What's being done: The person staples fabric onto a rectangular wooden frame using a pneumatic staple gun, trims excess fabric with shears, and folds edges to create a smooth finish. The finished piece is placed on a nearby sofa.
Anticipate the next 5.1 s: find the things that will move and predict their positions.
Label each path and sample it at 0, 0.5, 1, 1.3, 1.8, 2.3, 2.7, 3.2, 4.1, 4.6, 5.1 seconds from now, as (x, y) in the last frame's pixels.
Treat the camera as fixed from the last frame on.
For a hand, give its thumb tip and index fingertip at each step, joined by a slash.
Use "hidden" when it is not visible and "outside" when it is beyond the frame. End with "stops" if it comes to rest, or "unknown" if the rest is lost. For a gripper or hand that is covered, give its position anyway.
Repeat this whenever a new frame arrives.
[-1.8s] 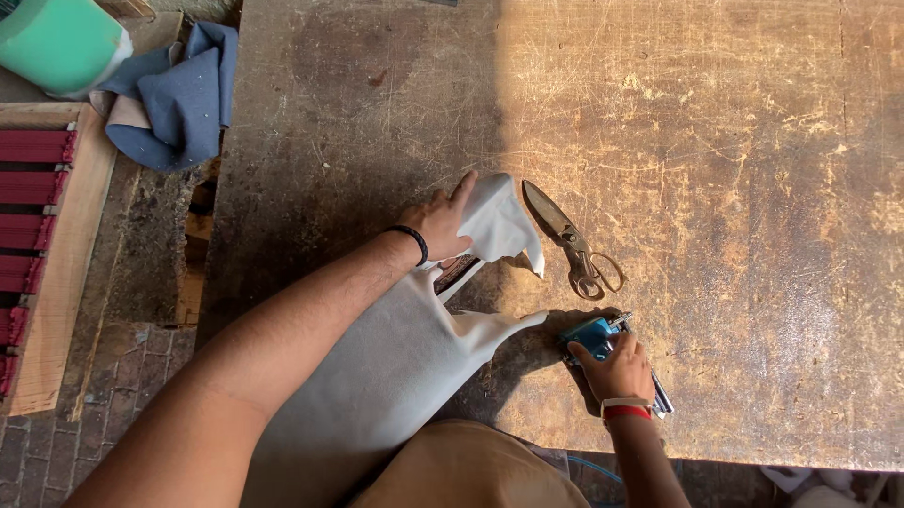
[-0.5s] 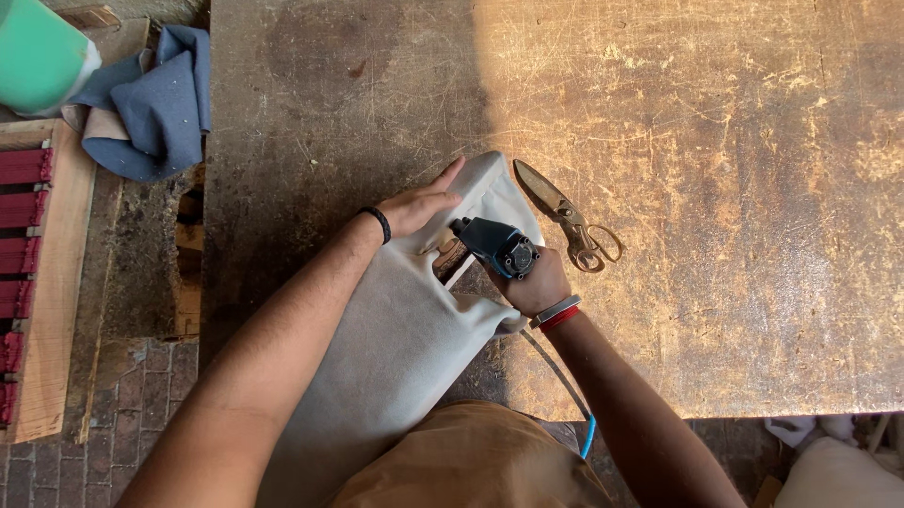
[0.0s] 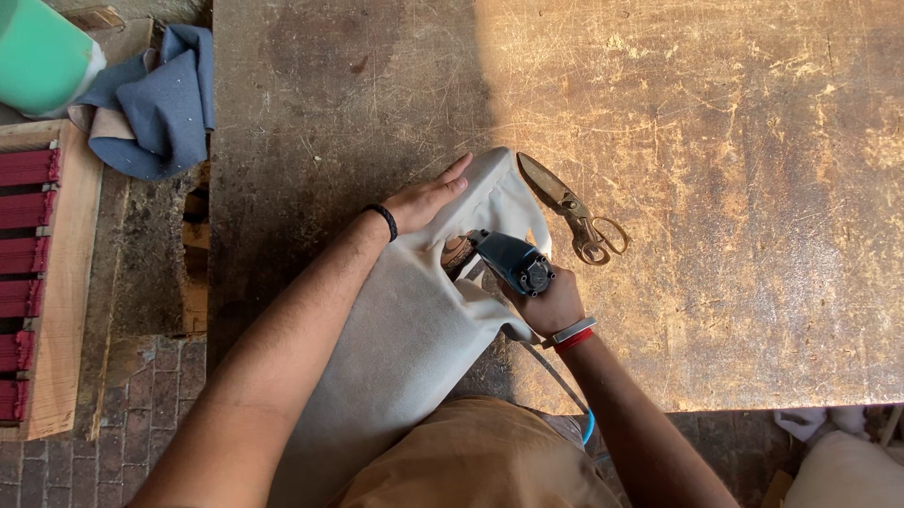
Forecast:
blue pneumatic staple gun: (514, 265) (675, 338) (697, 324) (667, 335) stops
large metal shears: (573, 210) (573, 210) (573, 210) (567, 199) (608, 303) (644, 498) (596, 468) (588, 486) (555, 496) outside outside
wooden frame covered in grey fabric: (395, 339) (343, 356) (355, 329) (352, 345) (355, 368) (374, 413) (387, 414) (386, 418) (384, 415) (370, 422) (355, 425)
small grey fabric scrap: hidden hidden hidden hidden hidden hidden hidden hidden hidden (491, 455) outside
left hand: (463, 186)/(466, 155) (470, 294)/(512, 233) (534, 314)/(513, 293) (597, 350)/(566, 298) (532, 399)/(557, 379) (532, 438)/(545, 435) (516, 457)/(527, 456) (518, 461)/(530, 453) (509, 475)/(524, 468) (501, 482)/(517, 474) outside
right hand: (504, 287)/(512, 276) (635, 352)/(677, 319) (645, 290)/(653, 263) (577, 236)/(574, 207) (608, 289)/(604, 308) (690, 472)/(691, 502) (625, 438)/(626, 456) (600, 421)/(601, 456) (556, 404)/(569, 431) (531, 407)/(551, 422) (574, 399)/(590, 389)

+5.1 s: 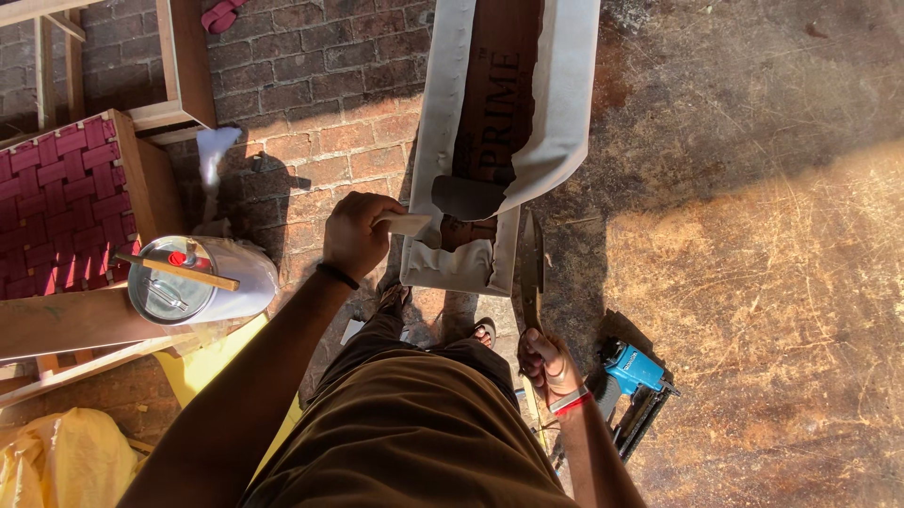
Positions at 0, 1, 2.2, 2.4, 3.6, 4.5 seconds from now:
large metal shears: (530, 299) (619, 195) stops
wooden frame covered in grey fabric: (497, 113) (500, 83) outside outside outside outside
left hand: (386, 216)/(397, 210) (520, 159)/(580, 140) outside outside outside outside
right hand: (530, 332)/(536, 350) (501, 299)/(534, 302) unknown

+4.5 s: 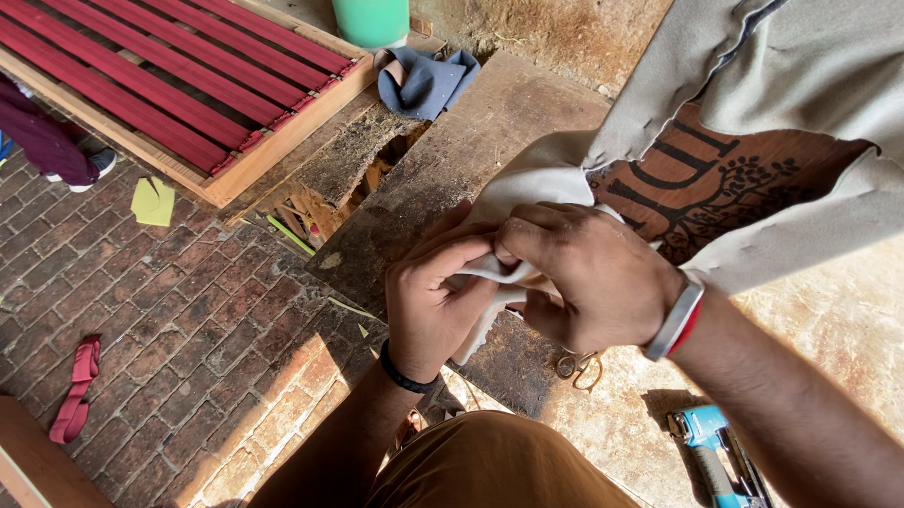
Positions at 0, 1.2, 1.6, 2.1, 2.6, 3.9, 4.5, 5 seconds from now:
blue pneumatic staple gun: (716, 454) (716, 454) (716, 454) (716, 454) (716, 454) (716, 454) (626, 389) (575, 334)
wooden frame covered in grey fabric: (692, 198) (658, 193) (687, 200) (665, 188) (678, 216) (637, 175) stops
left hand: (506, 268)/(502, 240) (507, 306)/(516, 259) (514, 297)/(511, 216) (500, 312)/(505, 273) (508, 332)/(495, 266) (481, 250)/(459, 202) (476, 254)/(454, 202) (475, 263)/(459, 208)
right hand: (525, 299)/(515, 265) (505, 281)/(542, 293) (502, 293)/(541, 302) (500, 289)/(536, 298) (515, 314)/(547, 323) (671, 414)/(682, 410) (567, 390)/(578, 354) (525, 343)/(529, 317)

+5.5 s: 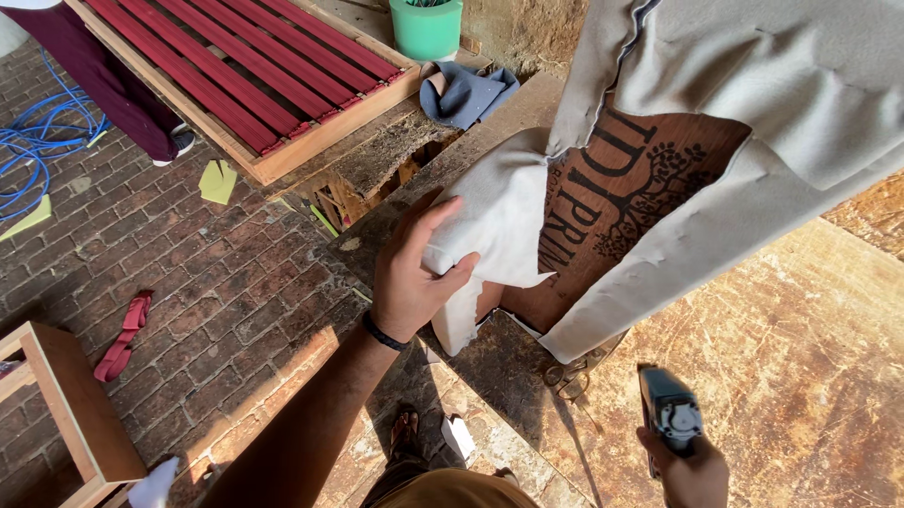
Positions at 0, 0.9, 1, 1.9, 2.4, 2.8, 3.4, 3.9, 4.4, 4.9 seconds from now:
blue pneumatic staple gun: (670, 413) (668, 423) (668, 423) (668, 423) (668, 423) (650, 407) (666, 338) (607, 228) (611, 232) (601, 242)
wooden frame covered in grey fabric: (629, 198) (656, 188) (654, 193) (614, 197) (615, 183) (614, 179) (625, 181) (654, 179) (665, 180) (660, 185)
left hand: (474, 256)/(453, 200) (473, 255)/(484, 223) (475, 257)/(485, 226) (525, 195)/(501, 153) (505, 201)/(489, 130) (519, 190)/(514, 114) (528, 192)/(523, 112) (516, 202)/(526, 121) (519, 198)/(528, 121) (509, 200)/(525, 125)
right hand: (645, 433)/(665, 436) (524, 202)/(533, 187) (527, 189)/(524, 193) (530, 232)/(518, 262) (513, 214)/(492, 232) (620, 387)/(625, 397) (622, 360)/(635, 343) (579, 250)/(596, 217) (579, 253)/(597, 223) (574, 268)/(577, 257)

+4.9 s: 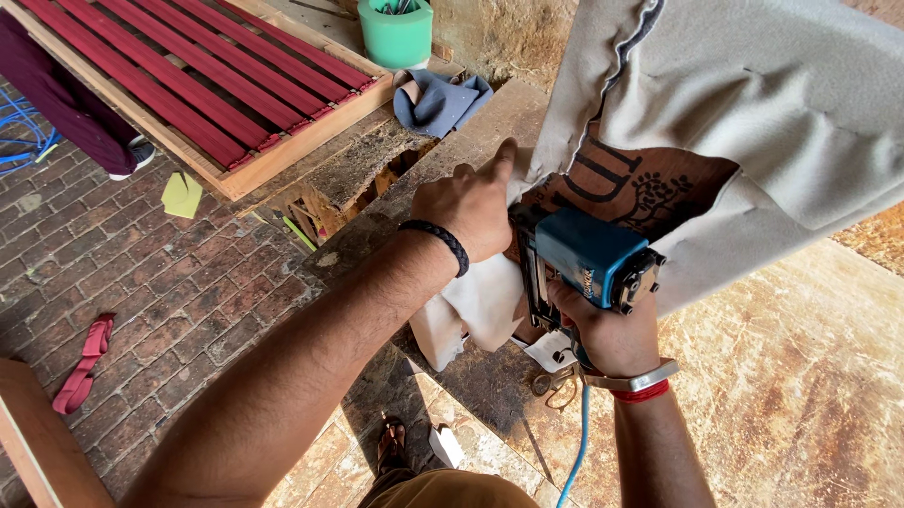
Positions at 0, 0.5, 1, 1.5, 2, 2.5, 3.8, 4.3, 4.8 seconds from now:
blue pneumatic staple gun: (582, 261) (578, 271) (571, 267) (537, 267) (501, 291) (501, 279) (657, 459) stops
wooden frame covered in grey fabric: (636, 198) (629, 202) (611, 191) (581, 170) (574, 176) (565, 166) (541, 174) (433, 263) (473, 282)
left hand: (487, 216)/(501, 139) (505, 304)/(495, 216) (496, 290)/(482, 288) (474, 288)/(466, 276) (469, 305)/(455, 300) (462, 294)/(450, 297) (433, 208)/(404, 148) (409, 342)/(418, 339) (477, 388)/(477, 383)
right hand: (555, 284)/(557, 272) (545, 288)/(555, 264) (540, 286)/(542, 280) (514, 286)/(519, 258) (488, 315)/(491, 293) (487, 297)/(490, 273) (543, 279)/(585, 253) (481, 233)/(465, 192) (494, 290)/(482, 253)

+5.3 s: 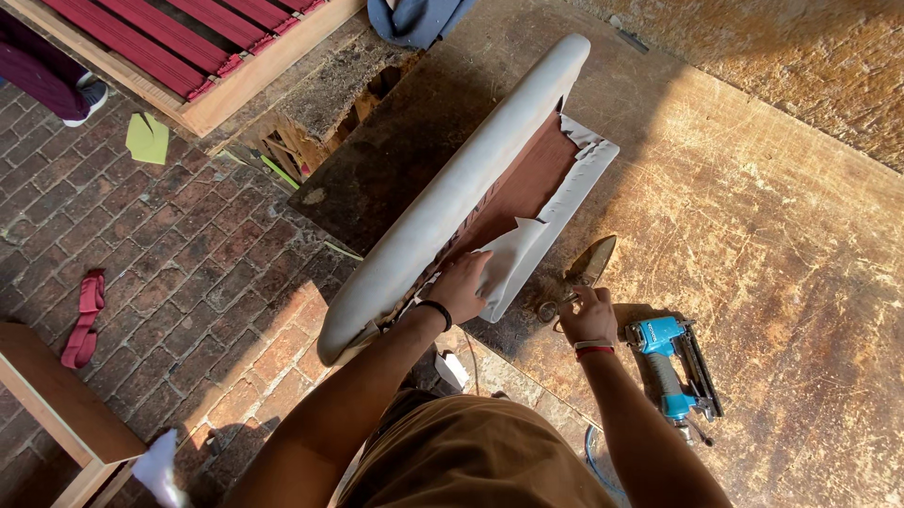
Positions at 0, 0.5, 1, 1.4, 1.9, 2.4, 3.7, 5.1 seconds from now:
large metal shears: (576, 279) (586, 306) (558, 377) (507, 341) (507, 339) (495, 335) (503, 342) (542, 365)
wooden frame covered in grey fabric: (487, 205) (492, 200) (502, 216) stops
larger grey fabric scrap: hidden hidden hidden hidden hidden (515, 269) (506, 250) (540, 233)
left hand: (483, 297)/(488, 248) (486, 294)/(510, 258) (485, 298)/(492, 285) (499, 305)/(502, 300) (509, 303)/(515, 299) (526, 296)/(531, 292) (518, 258)/(518, 247) (483, 298)/(494, 298)
right hand: (561, 302)/(572, 285) (570, 328)/(574, 334) (558, 415)/(584, 414) (533, 374)/(558, 359) (546, 367)/(565, 361) (532, 363)/(557, 365) (523, 371)/(546, 371) (554, 402)/(580, 406)

